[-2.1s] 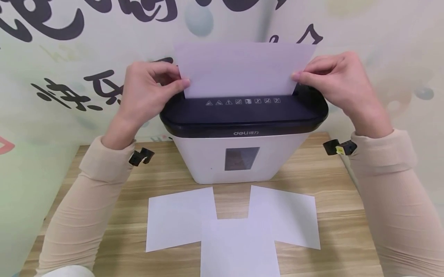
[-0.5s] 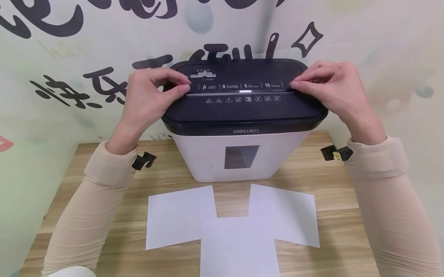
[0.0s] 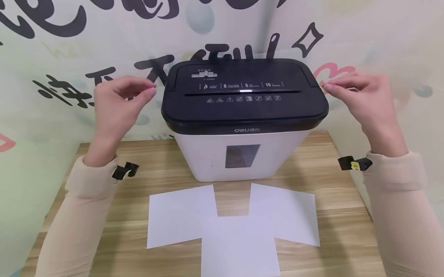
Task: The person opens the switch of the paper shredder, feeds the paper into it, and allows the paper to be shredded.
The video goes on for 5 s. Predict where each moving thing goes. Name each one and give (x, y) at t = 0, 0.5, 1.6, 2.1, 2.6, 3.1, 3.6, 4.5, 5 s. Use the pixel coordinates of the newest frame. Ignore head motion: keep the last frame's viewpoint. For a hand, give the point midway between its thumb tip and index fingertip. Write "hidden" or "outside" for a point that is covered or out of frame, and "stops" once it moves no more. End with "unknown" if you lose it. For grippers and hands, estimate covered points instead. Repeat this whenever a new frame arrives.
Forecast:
left hand: (154, 88) (151, 119) (164, 164) (168, 177) (181, 193) (190, 210) (202, 225) (204, 229) (207, 230)
right hand: (324, 86) (324, 111) (306, 155) (295, 173) (285, 186) (279, 199) (271, 211) (267, 220) (266, 221)

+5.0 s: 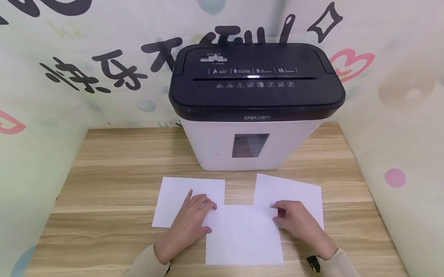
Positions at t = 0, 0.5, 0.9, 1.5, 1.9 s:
white paper sheet: (243, 234) (244, 231) (246, 215) (238, 190) (236, 178)
left hand: (212, 219) (212, 214) (211, 204) (200, 186) (190, 171)
right hand: (272, 214) (275, 209) (280, 200) (278, 187) (280, 178)

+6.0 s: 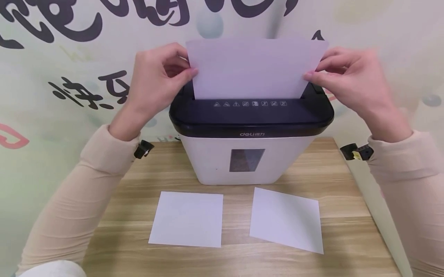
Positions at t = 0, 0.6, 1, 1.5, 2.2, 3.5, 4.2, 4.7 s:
white paper sheet: (252, 70) (250, 72) (250, 78) (248, 89) hidden hidden hidden hidden
left hand: (195, 68) (194, 70) (194, 80) (196, 86) (196, 86) (150, 107) (148, 141) (153, 162)
right hand: (306, 78) (303, 81) (299, 91) (295, 93) (294, 92) (332, 105) (321, 148) (304, 171)

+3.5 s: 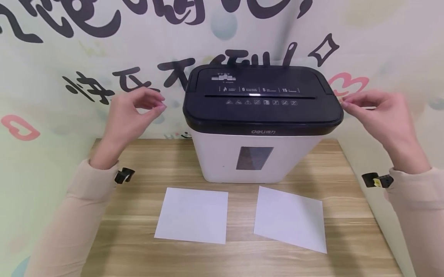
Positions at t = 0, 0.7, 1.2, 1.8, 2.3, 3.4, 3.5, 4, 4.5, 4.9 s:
white paper sheet: (193, 215) (193, 215) (193, 215) (193, 215) (193, 215) (192, 212) (192, 212) (194, 208) (200, 203) (206, 199)
left hand: (163, 103) (158, 138) (162, 158) (164, 183) (167, 190) (170, 199) stops
right hand: (341, 106) (328, 148) (310, 171) (283, 189) (257, 197) (224, 201) (223, 202) (224, 197) (231, 201) (240, 196)

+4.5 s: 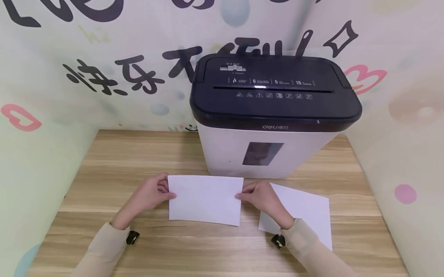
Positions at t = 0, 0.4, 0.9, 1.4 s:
white paper sheet: (205, 199) (212, 196) (224, 184) (237, 175)
left hand: (173, 191) (174, 193) (181, 186) (183, 173)
right hand: (237, 197) (246, 193) (265, 186) (285, 178)

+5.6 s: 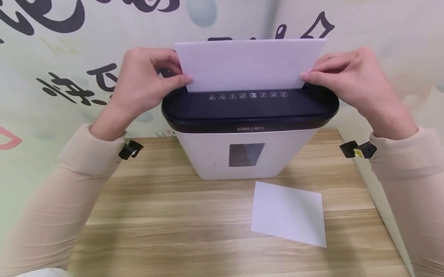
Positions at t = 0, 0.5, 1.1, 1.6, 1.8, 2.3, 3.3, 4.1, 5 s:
white paper sheet: (248, 66) (247, 75) (245, 86) hidden hidden hidden hidden hidden hidden
left hand: (191, 76) (190, 83) (190, 80) (167, 77) (148, 87) (140, 132) (183, 182) (227, 195) (257, 197)
right hand: (302, 77) (298, 84) (298, 82) (322, 75) (338, 87) (345, 124) (320, 168) (314, 186) (313, 197)

